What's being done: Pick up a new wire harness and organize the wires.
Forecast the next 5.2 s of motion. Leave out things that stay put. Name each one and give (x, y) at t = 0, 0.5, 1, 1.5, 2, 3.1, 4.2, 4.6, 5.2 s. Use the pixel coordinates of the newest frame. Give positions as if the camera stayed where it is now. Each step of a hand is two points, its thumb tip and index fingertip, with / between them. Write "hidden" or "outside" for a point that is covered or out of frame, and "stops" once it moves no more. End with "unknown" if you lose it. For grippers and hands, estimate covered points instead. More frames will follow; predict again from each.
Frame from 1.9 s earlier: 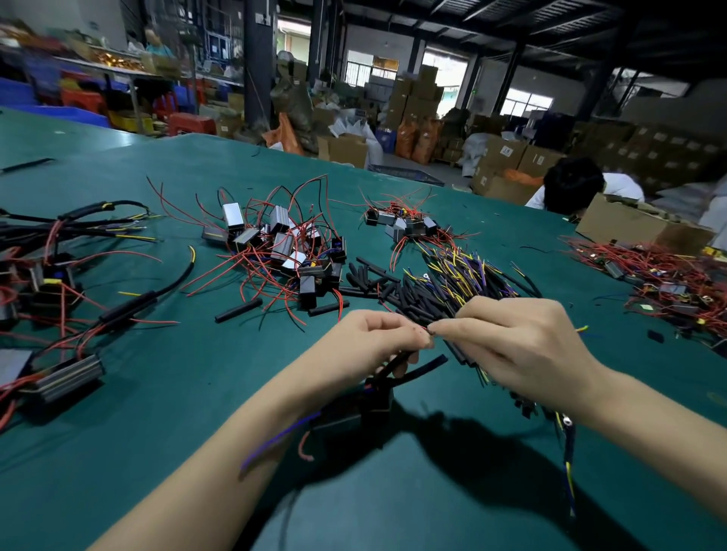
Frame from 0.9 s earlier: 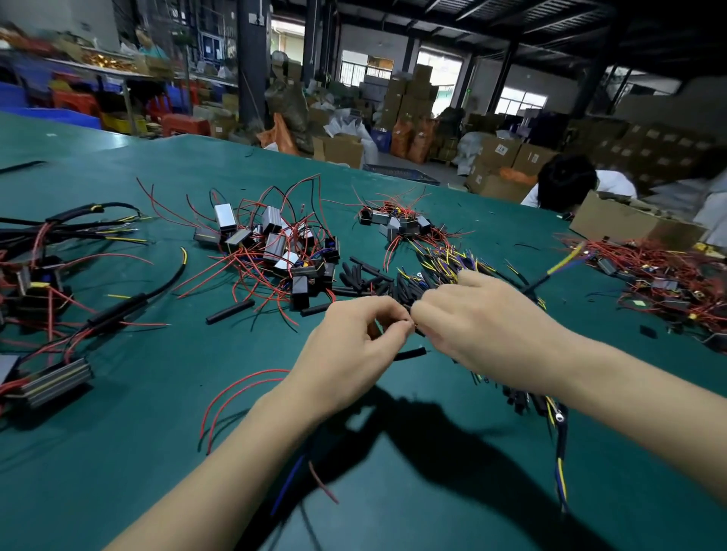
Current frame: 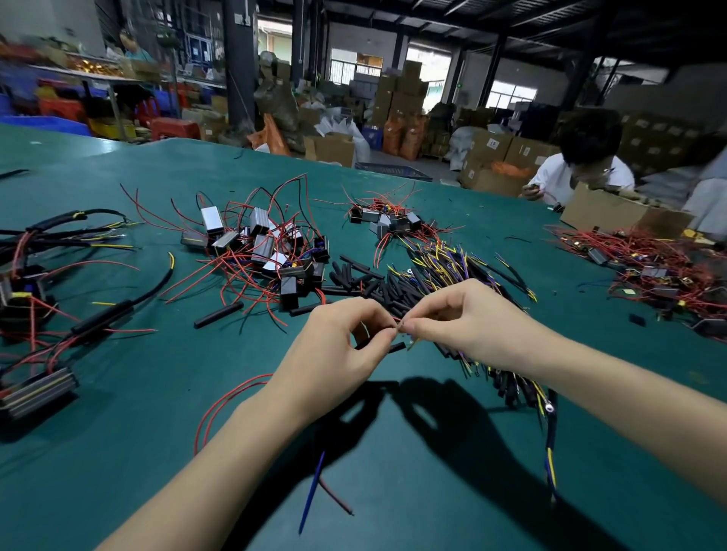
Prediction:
wire harness with metal modules, blue lead and black sleeved cable: (375, 347) (346, 374) (357, 345) (361, 346) (356, 346) (355, 338) (355, 357) (348, 339) (344, 353)
left hand: (392, 328)/(397, 335) (389, 313)/(391, 320) (385, 321)/(384, 321) (380, 323)/(375, 320) (377, 319)/(367, 317) (375, 333)/(359, 319) (374, 305)/(385, 326) (353, 288)/(365, 328) (357, 313)/(368, 326)
right hand: (400, 322)/(400, 332) (395, 308)/(407, 324) (396, 296)/(401, 338) (391, 322)/(394, 340) (387, 323)/(384, 312) (387, 315)/(386, 324) (384, 325)/(382, 325) (374, 316)/(372, 320) (365, 312)/(363, 316)

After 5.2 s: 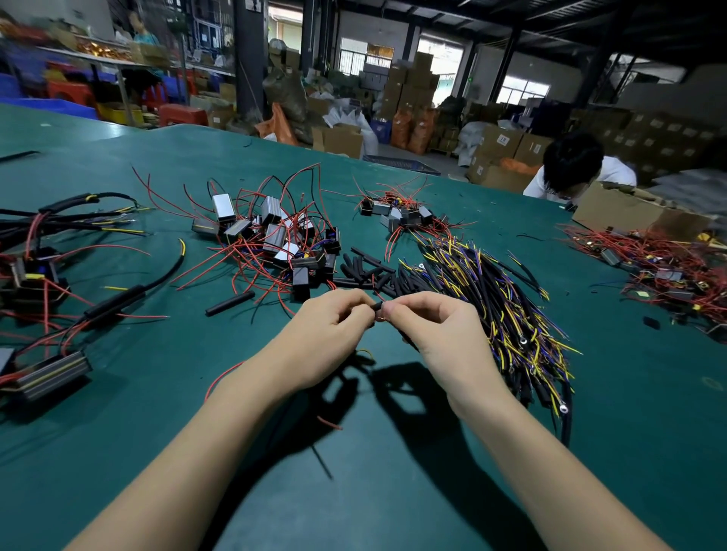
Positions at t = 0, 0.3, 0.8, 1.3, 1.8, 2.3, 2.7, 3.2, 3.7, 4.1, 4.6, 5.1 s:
wire harness with metal modules, blue lead and black sleeved cable: (358, 347) (361, 328) (367, 325) (352, 365) (348, 368) (350, 366) (334, 369) (325, 379) (327, 385) (318, 394) (326, 386) (342, 384)
left hand: (372, 306)/(382, 320) (391, 327)/(386, 319) (393, 313)/(394, 299) (383, 312)/(393, 314) (382, 307)/(389, 310) (390, 304)/(388, 315) (380, 312)/(377, 329) (387, 320)/(382, 338) (389, 316)/(390, 332) (395, 318)/(395, 326) (394, 318)/(394, 337) (397, 318)/(392, 325)
right hand: (381, 305)/(379, 310) (388, 303)/(390, 308) (394, 300)/(390, 304) (400, 302)/(397, 307) (393, 308)/(391, 301) (387, 310)/(387, 315) (390, 323)/(389, 326) (398, 334)/(399, 338) (405, 327)/(409, 336) (408, 326)/(410, 335) (408, 311)/(412, 325) (402, 311)/(407, 330)

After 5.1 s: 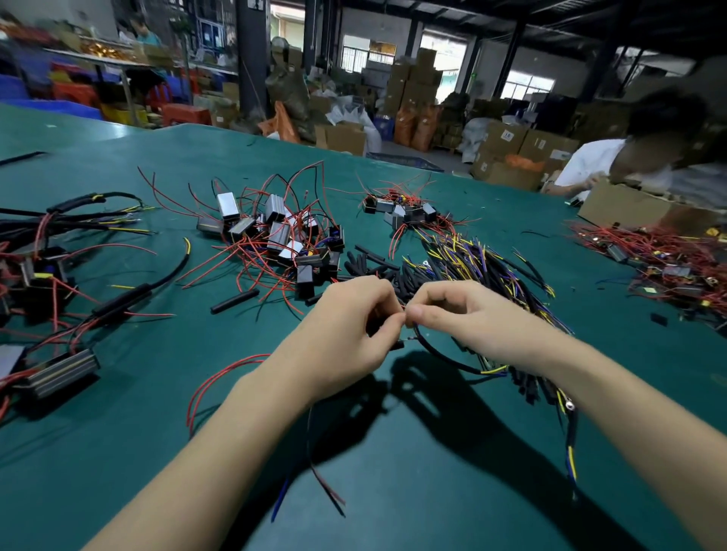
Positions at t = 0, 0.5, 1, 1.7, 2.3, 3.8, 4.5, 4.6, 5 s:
wire harness with metal modules, blue lead and black sleeved cable: (346, 381) (331, 381) (336, 385) (331, 385) (333, 379) (329, 383) (322, 386) (319, 387) (337, 375)
left hand: (401, 314)/(396, 322) (389, 314)/(389, 334) (401, 324)/(393, 320) (402, 332)/(404, 348) (400, 314)/(406, 332) (405, 326)/(417, 319) (408, 318)/(411, 316) stops
right hand: (405, 308)/(411, 327) (412, 305)/(403, 313) (399, 317)/(399, 326) (428, 326)/(409, 325) (409, 321)/(408, 323) (439, 322)/(418, 289) (445, 320)/(445, 325) (442, 320)/(441, 327) (438, 323)/(439, 333)

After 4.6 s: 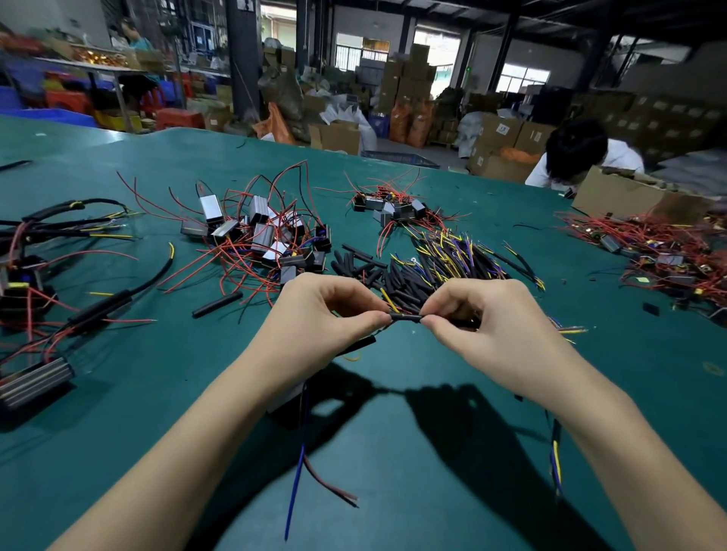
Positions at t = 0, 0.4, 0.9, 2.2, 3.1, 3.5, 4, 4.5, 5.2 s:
wire harness with metal modules, blue lead and black sleeved cable: (298, 389) (317, 376) (337, 341) (349, 343) (351, 343) (352, 343) (347, 343) (278, 368) (276, 363)
left hand: (388, 319)/(391, 320) (392, 316)/(391, 319) (369, 348)/(362, 341) (383, 331)/(383, 325) (399, 341)/(393, 337) (397, 330)/(398, 335) (401, 331)/(394, 330) (402, 329)/(395, 325) (395, 337)/(385, 333)
right hand: (422, 318)/(421, 324) (419, 320)/(420, 330) (400, 327)/(415, 340) (384, 310)/(400, 341) (406, 320)/(411, 335) (407, 318)/(409, 334) (427, 330)/(432, 330) (421, 332)/(422, 341) (420, 335)/(422, 348)

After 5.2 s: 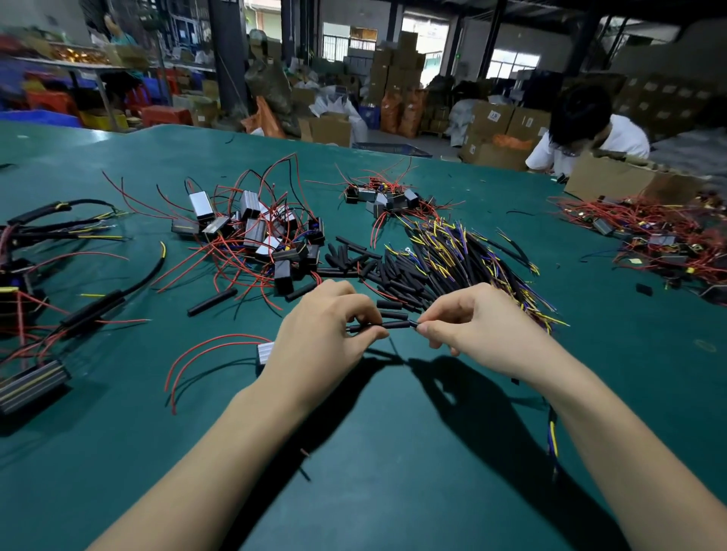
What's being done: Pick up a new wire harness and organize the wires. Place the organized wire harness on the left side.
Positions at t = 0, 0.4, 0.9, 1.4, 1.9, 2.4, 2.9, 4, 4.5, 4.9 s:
wire harness with metal modules, blue lead and black sleeved cable: (273, 357) (316, 330) (311, 302) (66, 359) (120, 327) (32, 383) (64, 376) stops
wire harness with metal modules and red and black leads: hidden hidden hidden hidden hidden (278, 247) (282, 259) (314, 270) (347, 266) (358, 267)
left hand: (390, 327)/(381, 323) (346, 342)/(321, 289) (326, 314)/(314, 280) (102, 354)/(58, 329) (97, 335)/(100, 299) (126, 337)/(119, 318) (201, 305)/(202, 291) (293, 259)/(301, 270) (348, 285)/(359, 272) (292, 285)/(317, 267)
right hand: (416, 324)/(418, 337) (409, 287)/(403, 292) (411, 219)/(405, 220) (189, 246)/(179, 242) (186, 285)/(167, 272) (240, 284)/(217, 275) (275, 283)/(254, 266) (381, 261)/(376, 264) (338, 249)/(338, 269) (373, 249)/(372, 258)

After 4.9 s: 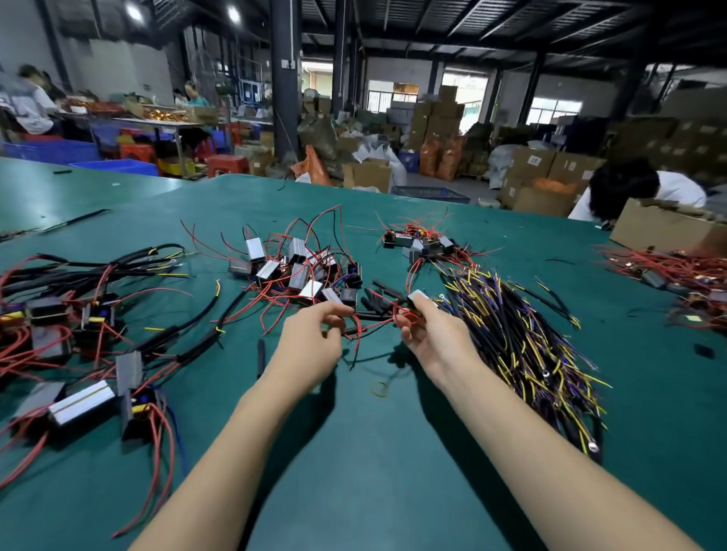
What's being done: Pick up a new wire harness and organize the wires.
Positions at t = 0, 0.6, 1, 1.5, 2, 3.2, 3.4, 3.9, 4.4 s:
wire harness with metal modules and red and black leads: (392, 312) (375, 313) (397, 395) (401, 393) (386, 367) (383, 408) (377, 409) stops
left hand: (330, 327)/(354, 311) (345, 279)/(352, 266) (396, 300)/(395, 307) (395, 308)/(399, 307) (350, 273)/(372, 284) (421, 329)/(427, 334) (418, 329)/(422, 335) (396, 320)/(400, 326) (395, 321)/(396, 325)
right hand: (407, 296)/(406, 305) (390, 304)/(383, 312) (416, 291)/(387, 298) (424, 310)/(418, 312) (449, 329)/(444, 325) (438, 317)/(429, 313) (441, 308)/(432, 301) (459, 347)/(462, 342) (477, 297)/(475, 305)

